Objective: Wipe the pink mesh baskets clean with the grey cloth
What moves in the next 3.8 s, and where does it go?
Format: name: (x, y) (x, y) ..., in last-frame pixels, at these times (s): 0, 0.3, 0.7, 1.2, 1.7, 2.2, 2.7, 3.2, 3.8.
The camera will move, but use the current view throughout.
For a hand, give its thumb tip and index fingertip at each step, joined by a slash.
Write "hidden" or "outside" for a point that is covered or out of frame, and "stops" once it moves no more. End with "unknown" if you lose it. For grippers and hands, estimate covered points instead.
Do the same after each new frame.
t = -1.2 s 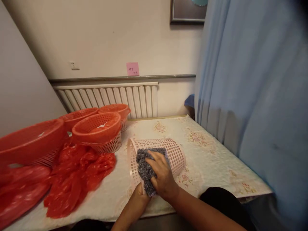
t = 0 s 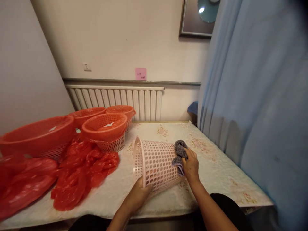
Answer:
pink mesh basket: (157, 164) (156, 167) (155, 169) (157, 169) (158, 170) (156, 168) stops
grey cloth: (180, 156) (166, 171) (151, 173) (150, 159) (151, 161) (179, 156) (156, 169) (154, 156) (181, 157)
left hand: (155, 185)/(158, 171) (156, 189)/(162, 176) (155, 189)/(161, 184) (155, 195)/(161, 186) (156, 183)/(157, 166) (152, 185)/(155, 171) (154, 191)/(158, 179) (153, 193)/(158, 183) (154, 191)/(157, 180)
right hand: (185, 158)/(182, 148) (173, 177)/(168, 163) (156, 183)/(149, 165) (152, 159)/(145, 149) (157, 165)/(147, 152) (183, 158)/(178, 149) (164, 176)/(157, 161) (160, 159)/(151, 147) (185, 157)/(182, 149)

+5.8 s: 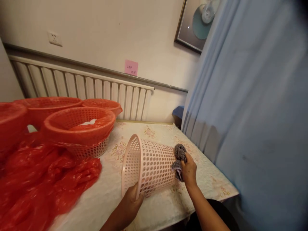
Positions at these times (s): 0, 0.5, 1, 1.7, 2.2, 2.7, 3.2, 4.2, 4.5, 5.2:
pink mesh basket: (150, 166) (147, 166) (146, 166) (145, 166) (146, 167) (152, 169) (161, 170) (161, 174) stops
grey cloth: (180, 160) (151, 170) (158, 152) (163, 165) (146, 160) (151, 166) (164, 162) (155, 175) (155, 168) (180, 161)
left hand: (145, 191)/(150, 179) (146, 196)/(152, 182) (145, 193)/(151, 183) (145, 195)/(152, 186) (145, 196)/(152, 188) (155, 197)/(156, 183) (162, 192)/(159, 171) (164, 206)/(167, 194) (165, 213)/(166, 198) (160, 208)/(161, 180)
right hand: (182, 161)/(180, 151) (157, 175)/(152, 161) (163, 153)/(158, 143) (170, 168)/(167, 156) (152, 161)/(145, 149) (155, 169)/(148, 155) (170, 167)/(162, 154) (160, 180)/(153, 162) (160, 172)/(151, 157) (184, 162)/(180, 153)

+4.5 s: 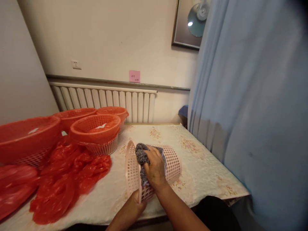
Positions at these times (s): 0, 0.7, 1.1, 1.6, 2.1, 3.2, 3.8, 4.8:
grey cloth: (145, 160) (174, 157) (155, 170) (147, 164) (163, 159) (147, 166) (170, 156) (146, 163)
left hand: (153, 196)/(156, 185) (148, 191)/(153, 171) (150, 193)/(155, 175) (152, 202)/(157, 189) (150, 195)/(154, 173) (151, 202)/(155, 192) (150, 195)/(154, 174) (147, 202)/(157, 186)
right hand: (149, 163)/(142, 151) (178, 158)/(174, 149) (162, 177)/(156, 163) (153, 168)/(146, 155) (169, 161)/(161, 151) (153, 172)/(145, 157) (175, 160)/(169, 149) (153, 166)/(144, 155)

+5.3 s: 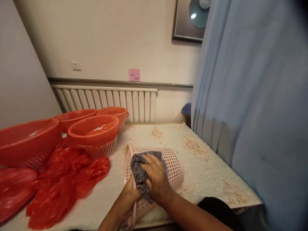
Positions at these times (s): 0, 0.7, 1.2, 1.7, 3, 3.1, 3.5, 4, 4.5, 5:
pink mesh basket: (154, 176) (155, 168) (155, 168) (153, 169) (153, 175) (152, 174) (152, 173) (151, 172) (149, 172) (148, 171)
grey cloth: (143, 172) (171, 153) (143, 173) (170, 155) (152, 160) (163, 156) (175, 166) (143, 172) (147, 165) (174, 164)
left hand: (150, 188)/(146, 166) (145, 187)/(148, 168) (152, 191)/(151, 173) (153, 192)/(153, 174) (152, 191)/(153, 166) (152, 194)/(154, 166) (150, 199)/(155, 169) (149, 205)/(153, 186) (151, 191)/(150, 169) (148, 198)/(152, 170)
right hand: (150, 179)/(140, 165) (176, 156)/(172, 147) (152, 185)/(140, 169) (176, 156)/(172, 146) (159, 162)/(149, 151) (169, 158)/(161, 148) (178, 169)/(175, 157) (150, 175)/(140, 161) (155, 168)/(145, 155) (177, 166)/(174, 155)

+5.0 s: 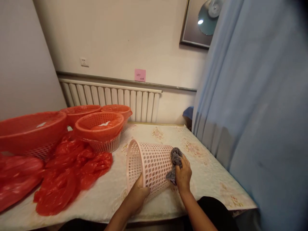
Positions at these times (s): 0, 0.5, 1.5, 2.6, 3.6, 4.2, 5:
pink mesh basket: (153, 167) (153, 171) (152, 168) (153, 168) (155, 167) (158, 167) (159, 166)
grey cloth: (176, 163) (149, 167) (173, 165) (163, 158) (147, 171) (160, 160) (170, 155)
left hand: (152, 192)/(156, 167) (151, 206)/(160, 188) (151, 195)/(156, 170) (153, 194)/(156, 173) (151, 196)/(158, 182) (156, 186)/(155, 173) (153, 183)/(155, 165)
right hand: (178, 165)/(176, 155) (154, 173)/(147, 159) (176, 168)/(174, 158) (168, 161)/(161, 151) (155, 178)/(145, 163) (167, 164)/(159, 151) (174, 158)/(170, 148)

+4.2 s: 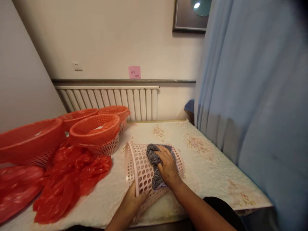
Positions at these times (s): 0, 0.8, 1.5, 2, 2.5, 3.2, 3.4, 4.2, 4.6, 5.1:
grey cloth: (156, 162) (167, 155) (147, 171) (147, 170) (173, 152) (146, 173) (146, 172) (168, 154) (146, 173) (150, 170)
left hand: (150, 192)/(150, 176) (146, 189)/(149, 168) (151, 205)/(159, 189) (152, 184)/(150, 163) (149, 187)/(150, 165) (158, 206)/(163, 195) (158, 203)/(162, 191) (150, 190)/(153, 167) (152, 198)/(157, 186) (157, 196)/(157, 177)
right hand: (163, 165)/(153, 152) (172, 158)/(167, 147) (156, 177)/(145, 162) (157, 176)/(145, 161) (177, 153)/(173, 144) (156, 180)/(144, 165) (156, 179)/(143, 164) (173, 156)/(169, 146) (153, 184)/(142, 168) (158, 175)/(147, 161)

